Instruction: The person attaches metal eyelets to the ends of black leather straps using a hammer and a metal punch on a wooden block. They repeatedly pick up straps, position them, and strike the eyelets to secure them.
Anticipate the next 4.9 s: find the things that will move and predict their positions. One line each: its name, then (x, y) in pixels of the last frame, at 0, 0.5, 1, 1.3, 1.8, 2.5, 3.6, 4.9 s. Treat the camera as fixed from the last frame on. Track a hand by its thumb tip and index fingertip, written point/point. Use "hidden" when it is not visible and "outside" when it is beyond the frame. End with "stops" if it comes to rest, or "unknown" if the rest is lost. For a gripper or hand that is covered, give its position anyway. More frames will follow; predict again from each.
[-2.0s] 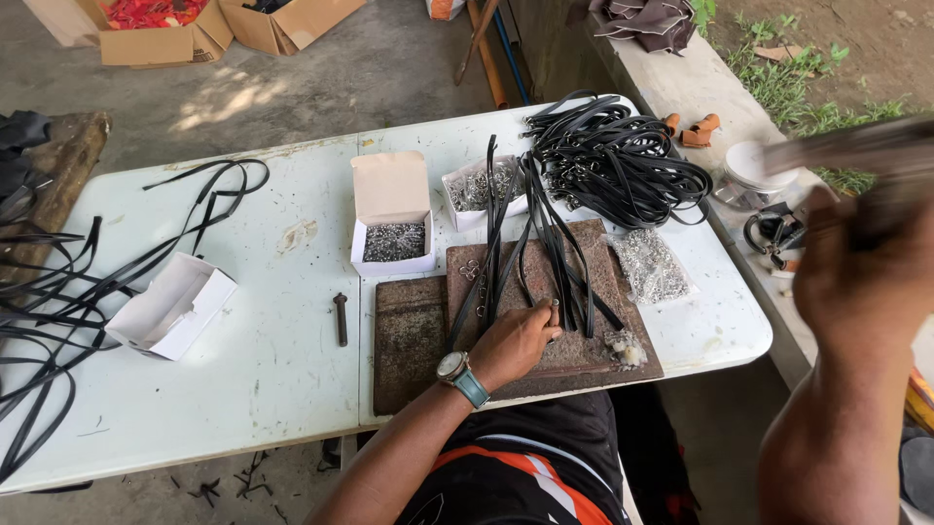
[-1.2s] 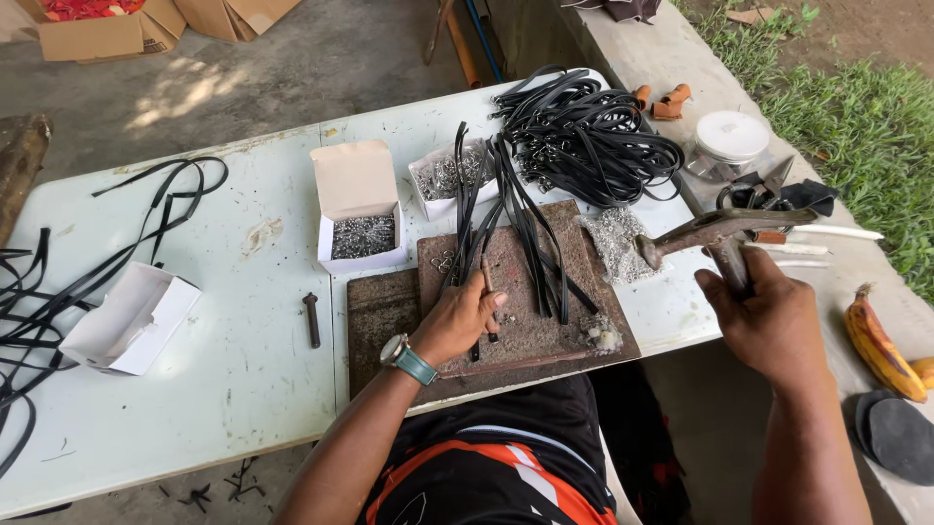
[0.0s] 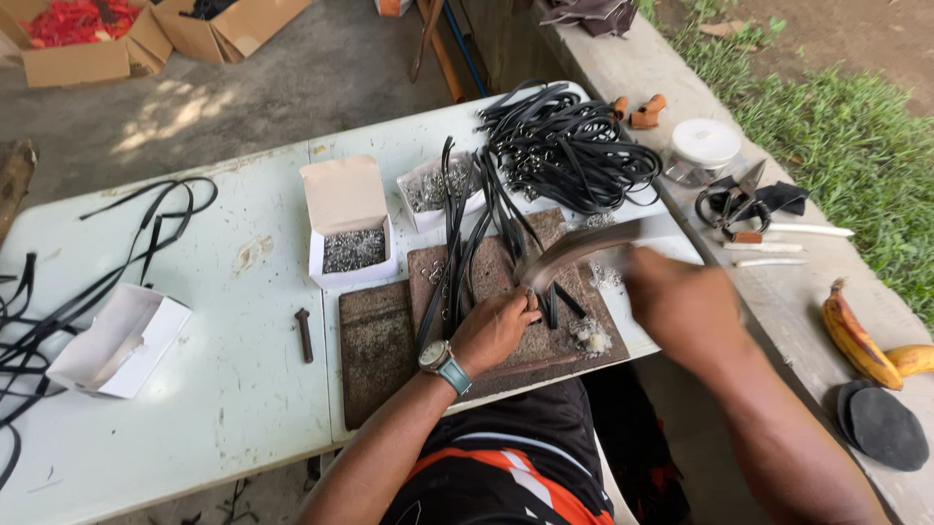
metal hammer: (630, 262) (603, 273) (754, 265) (585, 283) (680, 297) (830, 252) (811, 257) outside
thin metal punch: (530, 300) (533, 309) (520, 310) (527, 318) (458, 276) (510, 328) (521, 296) (531, 307)
left hand: (536, 315)/(530, 304) (537, 317)/(530, 314) (526, 323)/(523, 317) (527, 324)/(531, 313) (451, 279)/(461, 277) (518, 338)/(510, 333) (534, 304)/(531, 304) (541, 319)/(536, 314)
right hand: (650, 274)/(646, 255) (636, 283)/(616, 263) (721, 260)/(746, 273) (604, 290)/(602, 280) (650, 300)/(655, 290) (803, 212)/(790, 224) (756, 256)/(789, 272) (825, 180)/(859, 163)

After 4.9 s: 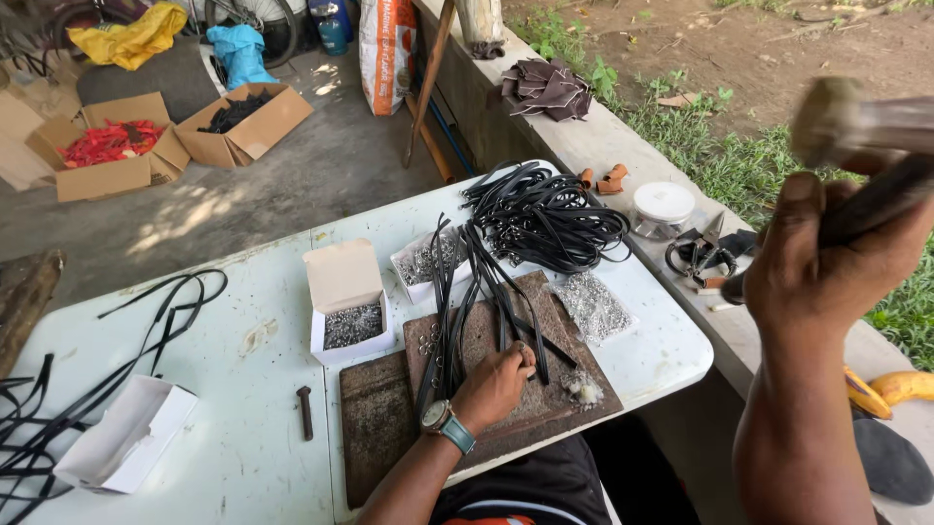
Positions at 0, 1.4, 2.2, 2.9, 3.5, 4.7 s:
metal hammer: (883, 190) (782, 244) (663, 333) (652, 341) stops
thin metal punch: (522, 356) (521, 370) (444, 342) (455, 361) (443, 356) (509, 349)
left hand: (533, 367)/(528, 363) (526, 382)/(522, 378) (432, 339)/(439, 334) (472, 363)/(468, 362) (457, 358)/(459, 362) (519, 354)/(515, 351)
right hand: (759, 219)/(783, 203) (724, 271)/(723, 283) (657, 346)/(668, 333) (585, 353)/(581, 330) (538, 370)/(532, 354) (648, 342)/(675, 331)

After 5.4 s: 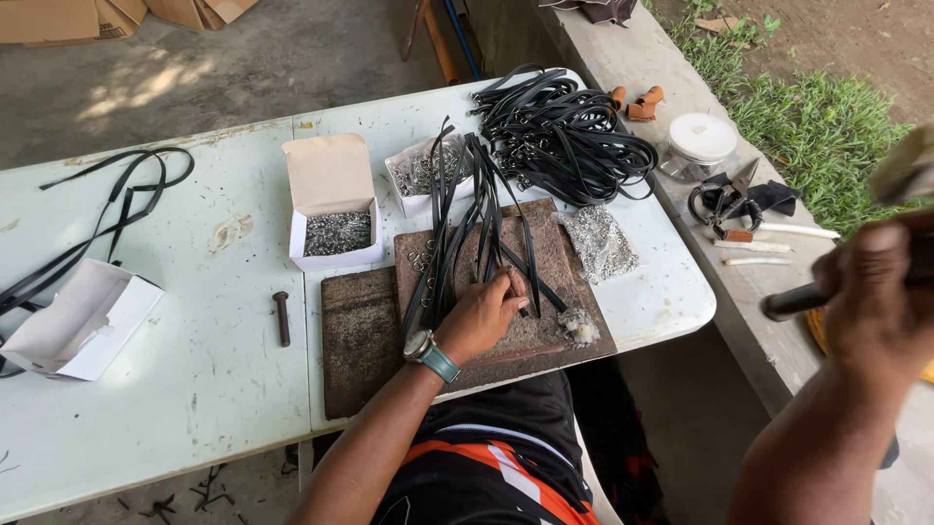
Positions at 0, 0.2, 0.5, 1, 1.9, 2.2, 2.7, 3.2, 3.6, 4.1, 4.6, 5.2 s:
metal hammer: (908, 248) (874, 274) (626, 256) (726, 300) (680, 275) (759, 280) (828, 276) (870, 256) (765, 255) outside (623, 284) (706, 268)
thin metal punch: (515, 289) (518, 293) (519, 299) (458, 259) (495, 282) (523, 283) (512, 288) (526, 292) (510, 281) (535, 284) (548, 296) (528, 290)
small bunch of black leather straps: (479, 223) (479, 223) (479, 223) (484, 218) (499, 234) stops
left hand: (524, 299)/(516, 292) (524, 302)/(518, 294) (528, 303)/(522, 300) (450, 256)/(461, 255) (512, 292)/(502, 297) (535, 294)/(524, 295) (521, 298)/(516, 297) (530, 308)/(524, 304) (523, 287)/(511, 286) (545, 293)/(538, 290) (554, 305)/(547, 300) (537, 301)/(524, 301)
right hand: (871, 241)/(853, 260) outside/(899, 277) (618, 265)/(629, 252) (692, 305)/(718, 290) (653, 290)/(668, 257) (712, 283)/(745, 266) (767, 265)/(807, 257) (685, 260)/(695, 244) (730, 265)/(758, 223) (888, 275)/(895, 289) (639, 306)/(638, 275) (679, 279)/(706, 268)

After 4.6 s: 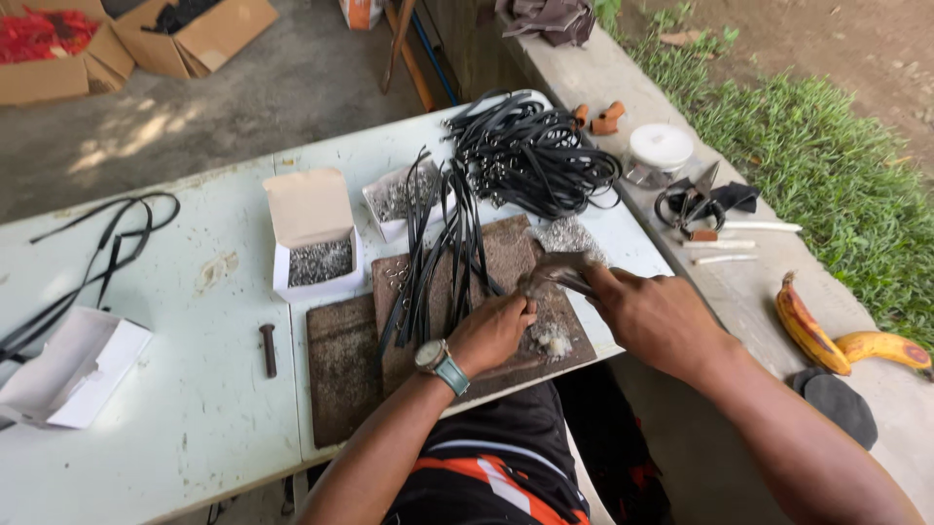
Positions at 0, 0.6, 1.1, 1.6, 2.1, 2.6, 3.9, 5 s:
metal hammer: (591, 286) (671, 266) (659, 291) (653, 272) (625, 290) stops
thin metal punch: (528, 305) (511, 301) (477, 282) (371, 345) (357, 323) (397, 339) (330, 255) (330, 255)
small bunch of black leather straps: (454, 242) (454, 242) (454, 242) (454, 242) (454, 242) (454, 242) (422, 273) (472, 250)
left hand: (534, 313)/(528, 309) (519, 310)/(508, 312) (488, 290)/(484, 295) (382, 338)/(383, 341) (367, 322)/(371, 323) (411, 342)/(415, 345) (448, 387)/(431, 342) (420, 320)/(417, 322)
right hand: (613, 307)/(611, 278) (651, 279)/(676, 266) (637, 293)/(657, 291) (636, 271)/(652, 261) (527, 283)/(536, 261) (416, 367)/(421, 356) (407, 272)/(418, 246) (458, 260)/(449, 247)

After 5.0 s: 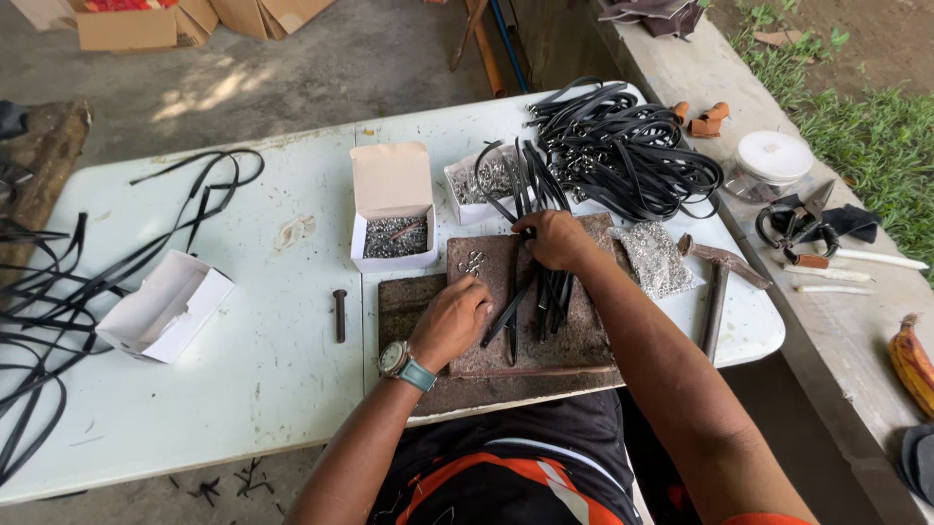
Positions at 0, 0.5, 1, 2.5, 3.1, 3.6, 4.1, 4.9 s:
small bunch of black leather straps: (547, 241) (544, 238) (540, 234) (553, 224) (559, 223) (557, 224) (547, 232) (573, 241)
left hand: (487, 306)/(482, 307) (486, 320)/(489, 301) (488, 324)/(487, 306) (583, 258)/(574, 234) (576, 287)/(572, 250) (567, 293)/(565, 252) (488, 311)/(492, 287) (513, 339)/(504, 311)
right hand: (527, 248)/(517, 234) (544, 353)/(543, 340) (555, 261)/(556, 264) (600, 255)/(593, 256) (614, 260)/(630, 258) (579, 284)/(584, 277) (546, 263)/(553, 252) (625, 229)/(629, 205)

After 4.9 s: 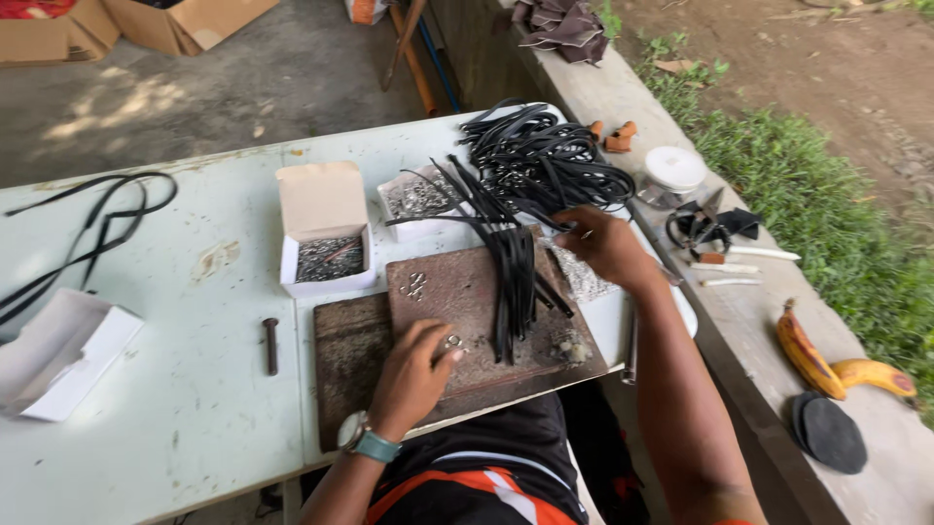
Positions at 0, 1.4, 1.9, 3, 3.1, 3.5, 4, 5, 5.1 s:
single black leather strap: hidden hidden hidden (485, 293) (495, 295) (479, 286) (394, 238) (426, 262) (426, 259)
left hand: (458, 354)/(448, 328) (477, 338)/(474, 338) (499, 319)/(492, 326) (493, 313)/(469, 304) (500, 319)/(485, 307) (448, 343)/(447, 342) (326, 306)/(321, 296) (476, 316)/(470, 312) (476, 319)/(472, 315)
right hand: (558, 242)/(560, 219) (583, 252)/(581, 253) (583, 249)/(591, 248) (510, 292)/(499, 277) (513, 302)/(499, 287) (495, 299)/(484, 280) (474, 216)/(485, 188) (482, 343)/(487, 337) (485, 338)/(486, 333)

